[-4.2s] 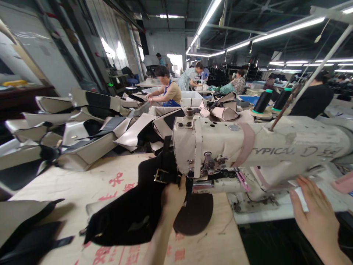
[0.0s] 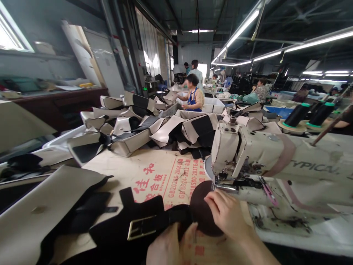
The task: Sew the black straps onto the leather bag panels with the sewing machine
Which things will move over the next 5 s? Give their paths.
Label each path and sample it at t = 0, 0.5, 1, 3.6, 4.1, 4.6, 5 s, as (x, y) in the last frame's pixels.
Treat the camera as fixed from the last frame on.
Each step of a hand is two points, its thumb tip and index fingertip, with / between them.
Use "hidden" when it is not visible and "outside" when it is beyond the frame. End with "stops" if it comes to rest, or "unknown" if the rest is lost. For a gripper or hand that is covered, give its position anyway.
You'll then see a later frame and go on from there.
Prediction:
black and cream leather bag with buckle strap: (132, 230) (132, 199) (126, 246) hidden (166, 196) stops
sewing machine's hinged metal guide arm: (227, 188) (227, 188) (227, 188) (245, 201) stops
left hand: (185, 223)/(181, 226) (172, 214)/(169, 203) (159, 250)/(162, 231) unknown
right hand: (209, 199)/(209, 203) (239, 209)/(234, 201) (280, 199)/(272, 194) (235, 190)/(239, 184) (229, 180)/(231, 184) (235, 176)/(237, 180) (230, 182)/(231, 184)

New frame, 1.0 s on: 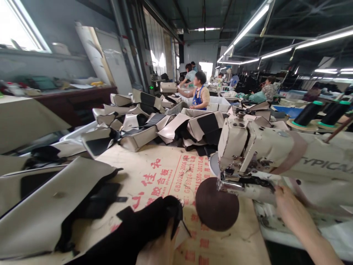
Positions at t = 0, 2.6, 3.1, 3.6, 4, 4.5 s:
black and cream leather bag with buckle strap: (135, 232) hidden (173, 188) stops
sewing machine's hinged metal guide arm: (233, 186) (250, 196) stops
right hand: (286, 197)/(278, 192) (241, 185)/(244, 180) (234, 175)/(236, 179) (241, 172)/(242, 176) (236, 178)/(236, 180) (239, 176)/(239, 178)

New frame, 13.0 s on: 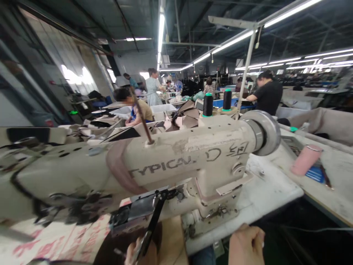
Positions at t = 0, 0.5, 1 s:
left hand: (192, 228)/(201, 237) (254, 223)/(260, 231) (251, 224)/(256, 233)
right hand: (223, 239)/(219, 247) (260, 224)/(254, 242) (260, 211)/(258, 222)

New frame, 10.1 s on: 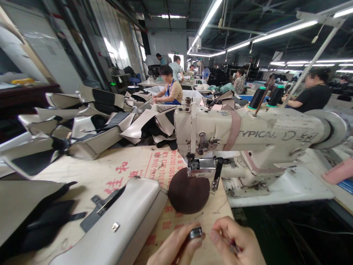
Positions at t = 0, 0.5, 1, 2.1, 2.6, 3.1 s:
pink thread snips: hidden (199, 210) (178, 196) (178, 196) hidden hidden
metal bobbin case with bobbin: hidden hidden (174, 217) (191, 185) (193, 166) hidden

